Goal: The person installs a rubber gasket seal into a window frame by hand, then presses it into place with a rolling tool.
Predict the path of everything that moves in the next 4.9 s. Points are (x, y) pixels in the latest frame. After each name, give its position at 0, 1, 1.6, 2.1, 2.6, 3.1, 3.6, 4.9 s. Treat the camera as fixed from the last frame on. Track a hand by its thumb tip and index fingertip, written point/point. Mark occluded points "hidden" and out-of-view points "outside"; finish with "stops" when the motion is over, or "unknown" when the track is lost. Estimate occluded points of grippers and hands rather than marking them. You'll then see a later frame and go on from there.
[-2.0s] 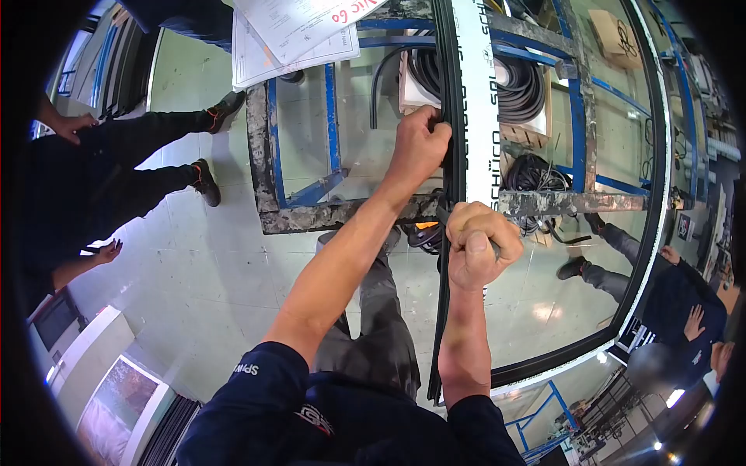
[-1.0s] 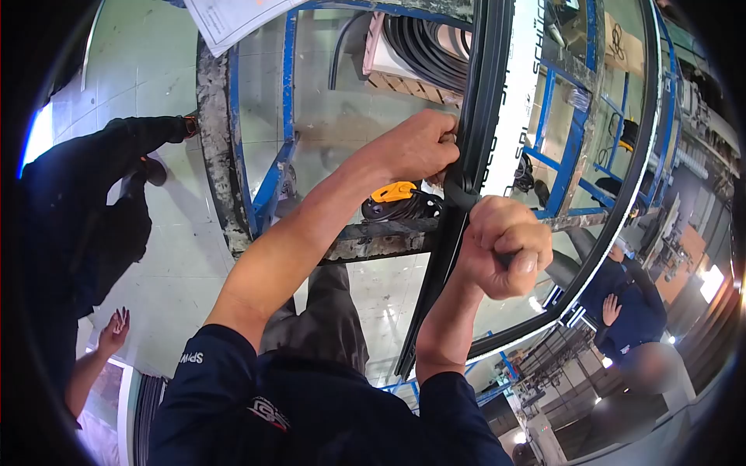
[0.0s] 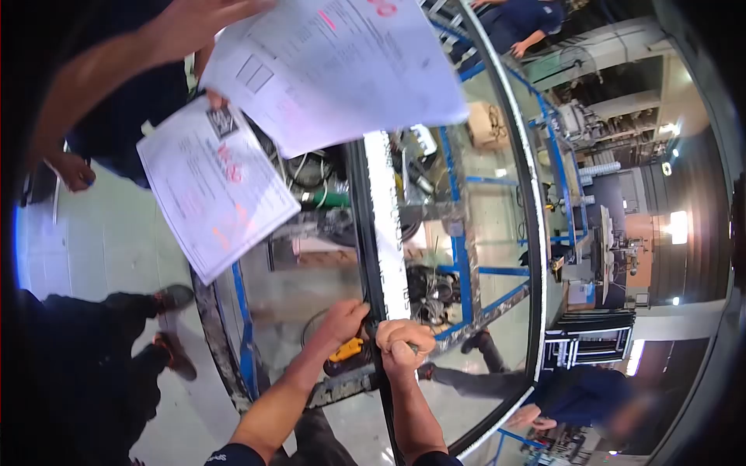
grey-handled gasket roller tool: (380, 333) (377, 340) (376, 328) (372, 314) (365, 257) (398, 215) (415, 357) (419, 358)
black rubber gasket strip: (369, 305) (368, 301) (366, 303) (365, 295) (367, 298) hidden hidden (370, 323)
left hand: (367, 305)/(364, 319) (366, 293)/(369, 310) (356, 282)/(364, 308) (344, 274)/(362, 297) (344, 276)/(364, 293) (343, 275)/(365, 288) (363, 287)/(363, 283) (366, 306)/(360, 315)
right hand: (392, 340)/(390, 349) (405, 347)/(400, 355) (411, 336)/(401, 340) (412, 311)/(401, 323) (391, 231)/(390, 255) (390, 216)/(377, 233) (404, 358)/(396, 361) (476, 338)/(461, 351)

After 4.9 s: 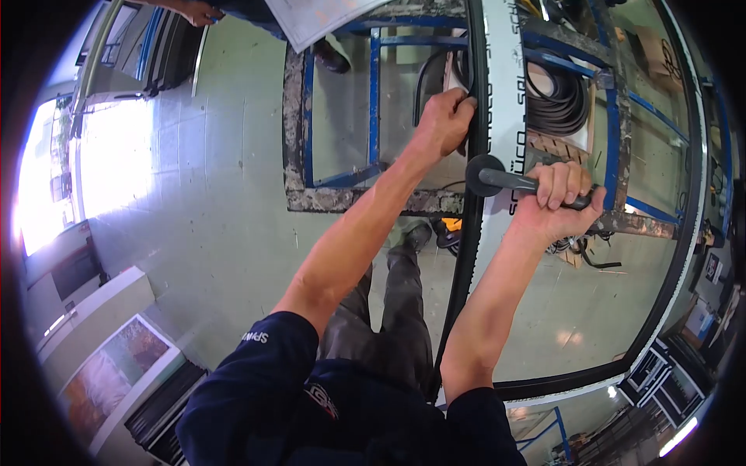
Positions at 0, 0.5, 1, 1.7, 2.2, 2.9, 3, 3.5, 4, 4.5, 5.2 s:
grey-handled gasket roller tool: (522, 184) (518, 190) (501, 181) (442, 154) (465, 190) (447, 167) (449, 161) (445, 125) (434, 84) (434, 81) (436, 66)
black rubber gasket strip: (474, 128) (473, 119) (471, 147) (467, 139) (470, 174) (469, 168) (470, 166) (472, 118) (466, 100) (465, 97) (468, 92)
left hand: (471, 101)/(464, 116) (473, 105)/(477, 111) (467, 146)/(479, 131) (464, 145)/(461, 144) (467, 178)/(459, 173) (463, 175)/(452, 180) (463, 172)/(453, 179) (468, 115)/(458, 127) (467, 108)/(452, 117) (465, 104)/(453, 114) (464, 98)/(460, 108)
right hand: (608, 189)/(583, 197) (619, 187)/(583, 189) (606, 208)/(566, 193) (439, 201)/(448, 195) (475, 266)/(466, 236) (409, 222)/(434, 212) (409, 212)/(435, 209) (445, 154)/(450, 160) (453, 83)/(456, 108) (459, 70)/(460, 97) (455, 61)/(458, 87)

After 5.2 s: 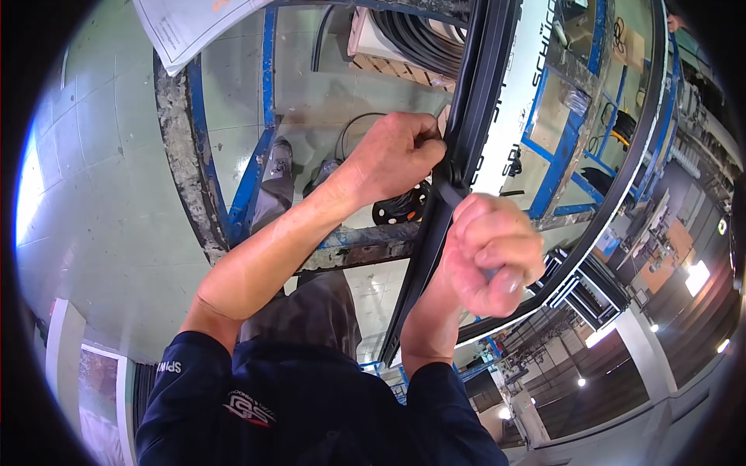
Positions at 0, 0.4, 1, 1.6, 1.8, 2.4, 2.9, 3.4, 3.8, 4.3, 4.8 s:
grey-handled gasket roller tool: (456, 199) (456, 207) (454, 194) (461, 171) (435, 244) (485, 89) (462, 146) (427, 288) (400, 365) (501, 305) (487, 269)
black rubber gasket strip: (448, 149) (447, 140) (447, 134) (447, 134) (447, 134) (447, 134) (447, 134) (447, 134) (447, 134) (416, 252) (421, 203)
left hand: (436, 146)/(426, 156) (437, 136)/(431, 142) (417, 102)/(422, 120) (393, 75)/(409, 85) (388, 78)/(405, 83) (372, 68)/(393, 73) (362, 63)/(381, 63) (352, 260)/(351, 246) (366, 316)/(369, 315) (409, 282)/(409, 263) (426, 242)/(411, 231)
right hand: (509, 275)/(482, 252) (500, 295)/(474, 266) (503, 286)/(474, 260) (511, 264)/(481, 243) (475, 306)/(454, 294) (583, 118)/(548, 124) (550, 159)/(511, 177) (485, 299)/(461, 292) (411, 370)/(406, 365) (544, 335)/(542, 322) (539, 292)/(528, 285)

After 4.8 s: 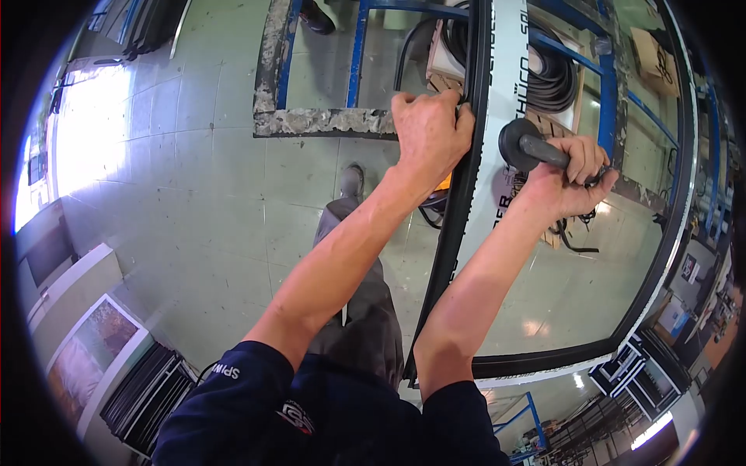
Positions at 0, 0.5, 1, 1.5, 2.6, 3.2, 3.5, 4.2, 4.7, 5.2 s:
grey-handled gasket roller tool: (548, 153) (543, 154) (540, 153) (534, 157) (576, 95) (581, 103) (578, 103) (581, 97) (572, 83) (554, 71)
black rubber gasket strip: (471, 116) (473, 66) (472, 42) (472, 61) (468, 61) (466, 59) (466, 59) (469, 58) (486, 69) (492, 69)
left hand: (467, 108)/(454, 106) (469, 48)/(461, 62) (471, 23)/(478, 33) (467, 41)/(461, 52) (466, 43)/(461, 55) (467, 43)/(455, 54) (466, 44)/(457, 57) (471, 40)/(467, 61) (470, 54)/(462, 67) (469, 59)/(466, 60)
right hand: (621, 179)/(604, 172) (623, 171)/(607, 165) (620, 166)/(605, 158) (617, 159)/(603, 150) (617, 72)/(609, 73) (618, 72)/(608, 74) (618, 72)/(609, 74) (613, 69)/(609, 73) (588, 43)/(593, 53) (590, 45)/(579, 38)

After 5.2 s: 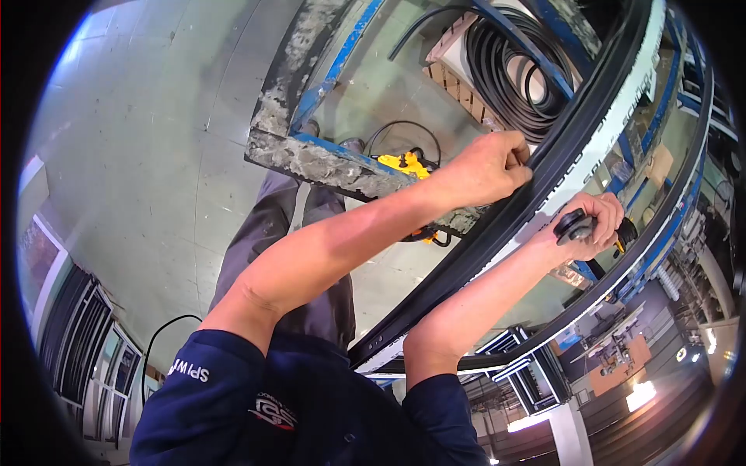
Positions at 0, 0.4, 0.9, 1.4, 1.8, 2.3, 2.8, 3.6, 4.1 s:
black rubber gasket strip: (530, 171) (513, 148) (501, 130) (491, 136) (488, 131) (501, 143) (508, 145) (506, 131) (503, 132)
left hand: (527, 175)/(521, 166) (533, 164)/(525, 158) (537, 143)/(521, 134) (537, 160)/(524, 165) (534, 155)/(517, 161) (533, 156)/(516, 150) (548, 162)/(527, 165) (551, 150)/(544, 158) (546, 152)/(537, 154)

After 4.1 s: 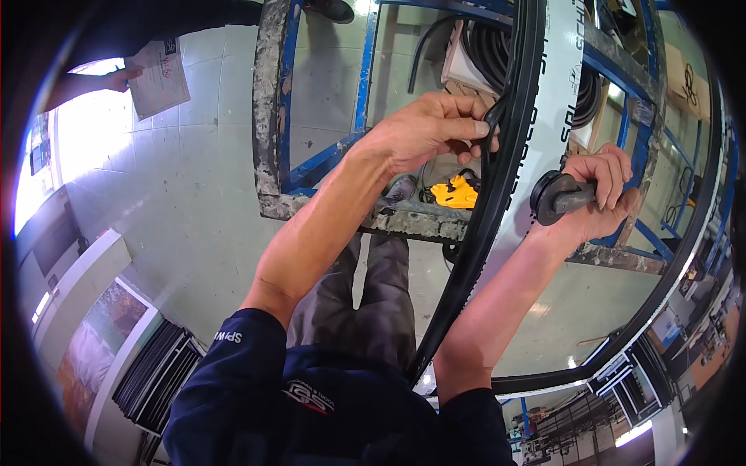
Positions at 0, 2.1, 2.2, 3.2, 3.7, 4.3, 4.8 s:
grey-handled gasket roller tool: (571, 197) hidden (576, 197) (502, 345) (486, 335) (456, 315) (425, 274)
black rubber gasket strip: (490, 126) (486, 131) (486, 131) (488, 208) (481, 205) (445, 164) (444, 190)

